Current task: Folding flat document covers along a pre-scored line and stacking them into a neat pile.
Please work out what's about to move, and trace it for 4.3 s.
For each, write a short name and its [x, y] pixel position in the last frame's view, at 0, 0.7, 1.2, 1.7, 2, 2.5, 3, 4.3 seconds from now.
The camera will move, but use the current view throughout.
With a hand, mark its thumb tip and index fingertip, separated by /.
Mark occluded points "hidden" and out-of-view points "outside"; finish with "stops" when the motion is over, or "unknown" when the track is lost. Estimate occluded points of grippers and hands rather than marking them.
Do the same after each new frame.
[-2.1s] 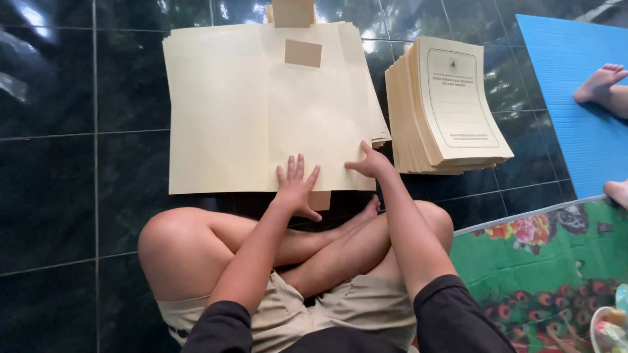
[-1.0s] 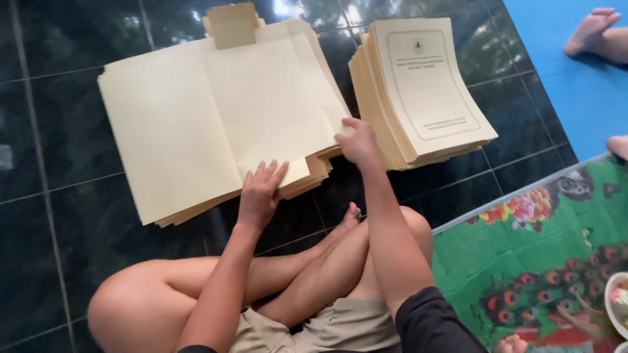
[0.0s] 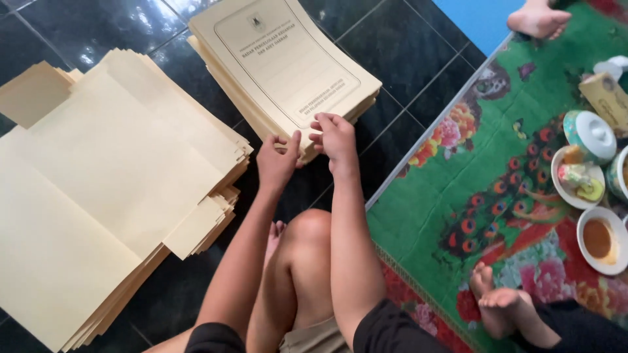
cream printed document cover: [287, 65] [261, 91] [135, 188] [161, 198] [135, 206] [123, 225] [129, 250] [109, 245]
left hand: [299, 135]/[287, 143] [252, 172]/[241, 184] [163, 283]/[151, 301] [170, 281]/[163, 299] [194, 294]/[151, 289] [227, 299]/[217, 270] [215, 279]/[172, 256] [207, 282]/[176, 274]
right hand: [320, 116]/[317, 118] [300, 97]/[305, 100] [201, 192]/[208, 154] [221, 196]/[213, 172] [164, 217]/[165, 208] [142, 233]/[141, 235] [159, 248]/[162, 234] [185, 161]/[192, 174]

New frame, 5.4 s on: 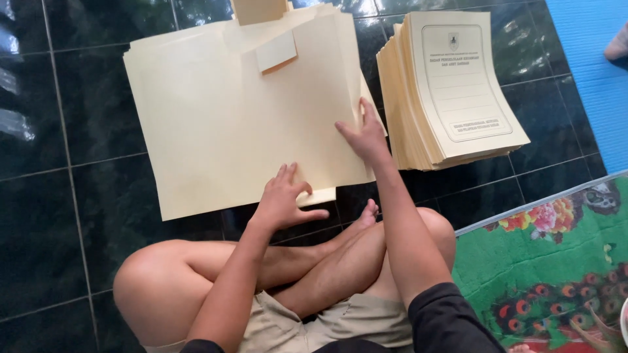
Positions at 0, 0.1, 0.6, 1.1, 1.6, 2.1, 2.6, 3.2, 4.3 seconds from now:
cream printed document cover: [250, 123] [254, 124] [257, 123] [259, 131] [264, 133] [268, 137] [269, 136] [269, 134] [259, 113]
left hand: [325, 217]/[307, 195] [324, 200]/[312, 200] [312, 191]/[315, 155] [311, 195]/[307, 166] [293, 180]/[294, 159] [294, 182]/[289, 155] [295, 185]/[290, 154] [300, 182]/[292, 154] [286, 207]/[285, 171]
right hand: [337, 123]/[362, 98] [343, 122]/[367, 94] [353, 109]/[363, 106] [327, 148]/[331, 128] [296, 119]/[292, 100] [265, 103]/[281, 75] [251, 74]/[269, 50] [252, 74]/[268, 50] [345, 163]/[348, 146]

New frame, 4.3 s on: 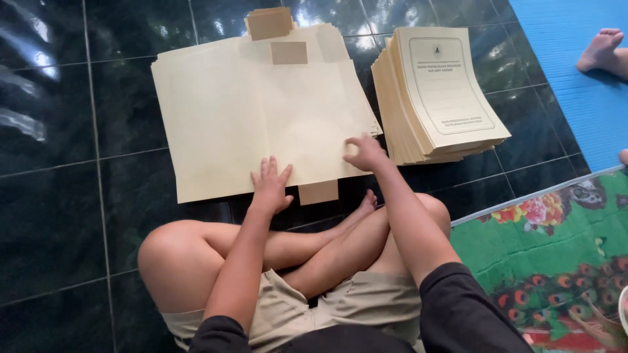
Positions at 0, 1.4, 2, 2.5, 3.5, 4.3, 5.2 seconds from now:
cream printed document cover: [265, 123] [230, 112] stops
cream printed document cover: [448, 86] [448, 86] [448, 86] [433, 93] [305, 89] [306, 84] [319, 80]
left hand: [291, 198]/[289, 166] [305, 153]/[303, 148] [436, 121]/[420, 141] [428, 125]/[421, 129] [272, 147]/[269, 137] [276, 147]/[272, 138] [321, 184]/[280, 125]
right hand: [343, 158]/[346, 144] [374, 106]/[380, 102] [515, 95]/[515, 92] [497, 86]/[497, 83] [352, 110]/[368, 95] [348, 111]/[362, 85] [366, 100]/[347, 96]

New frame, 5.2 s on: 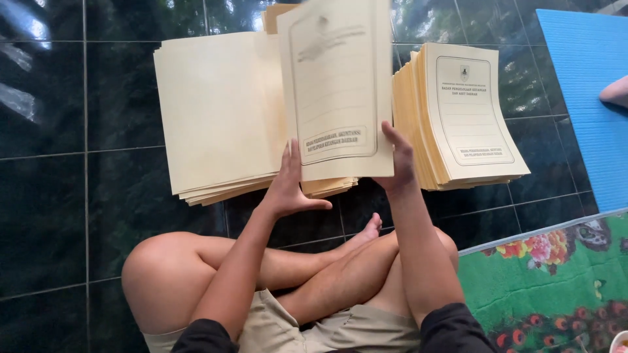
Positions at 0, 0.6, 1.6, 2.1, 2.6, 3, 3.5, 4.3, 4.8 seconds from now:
cream printed document cover: [337, 88] [271, 115] [278, 113] [267, 114] [267, 129] [266, 125] [267, 125] [266, 118] [276, 133]
left hand: [333, 208]/[294, 137] [256, 150]/[285, 159] [286, 154]/[290, 167] [302, 166]/[305, 183] [326, 189]/[302, 209] [312, 207]/[305, 202] [323, 208]/[322, 181] [339, 199]/[323, 161] [329, 208]/[351, 196]
right hand: [391, 123]/[370, 114] [321, 180]/[320, 150] [324, 176]/[325, 168] [347, 165]/[363, 150] [349, 171]/[367, 161] [349, 171]/[368, 159] [347, 167]/[369, 163] [370, 159]/[363, 152] [378, 145]/[370, 140]

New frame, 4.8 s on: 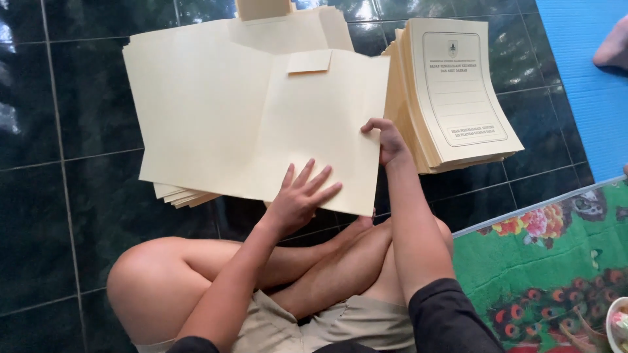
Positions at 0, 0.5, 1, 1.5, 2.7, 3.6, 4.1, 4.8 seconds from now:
cream printed document cover: [260, 120] [269, 125] [268, 123] [249, 109] [252, 116] [250, 107] [253, 103] [256, 107]
left hand: [320, 198]/[342, 186] [314, 221]/[341, 213] [305, 201]/[332, 192] [290, 186]/[316, 158] [300, 187]/[297, 166] [296, 182]/[294, 161] [295, 177]/[292, 157] [301, 184]/[299, 163]
right hand: [370, 130]/[361, 125] [402, 89]/[386, 88] [377, 100]/[377, 86] [337, 158]/[335, 135] [315, 140]/[317, 122] [263, 89]/[278, 64] [249, 74]/[272, 39] [271, 95]/[288, 61]

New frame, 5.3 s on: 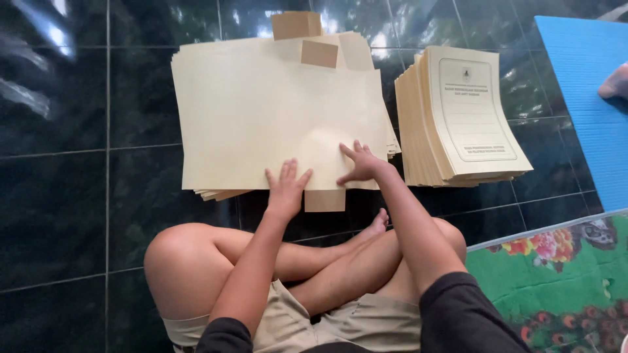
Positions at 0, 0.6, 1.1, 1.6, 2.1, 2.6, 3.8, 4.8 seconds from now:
cream printed document cover: [283, 123] [278, 123] [265, 119] [264, 114] [249, 107] stops
cream printed document cover: [475, 110] [475, 110] [475, 110] [475, 110] [475, 110] [456, 110] [328, 110] [283, 120]
left hand: [293, 198]/[309, 172] [300, 179]/[311, 163] [298, 168]/[307, 156] [307, 174]/[309, 164] [399, 156]/[399, 148] [455, 146]/[438, 161] [293, 176]/[291, 163] [302, 182]/[299, 168]
right hand: [335, 187]/[341, 145] [362, 172]/[359, 149] [359, 155]/[352, 145] [353, 169]/[350, 150] [466, 119]/[474, 116] [515, 115]/[508, 113] [369, 139]/[397, 118] [287, 182]/[279, 160]

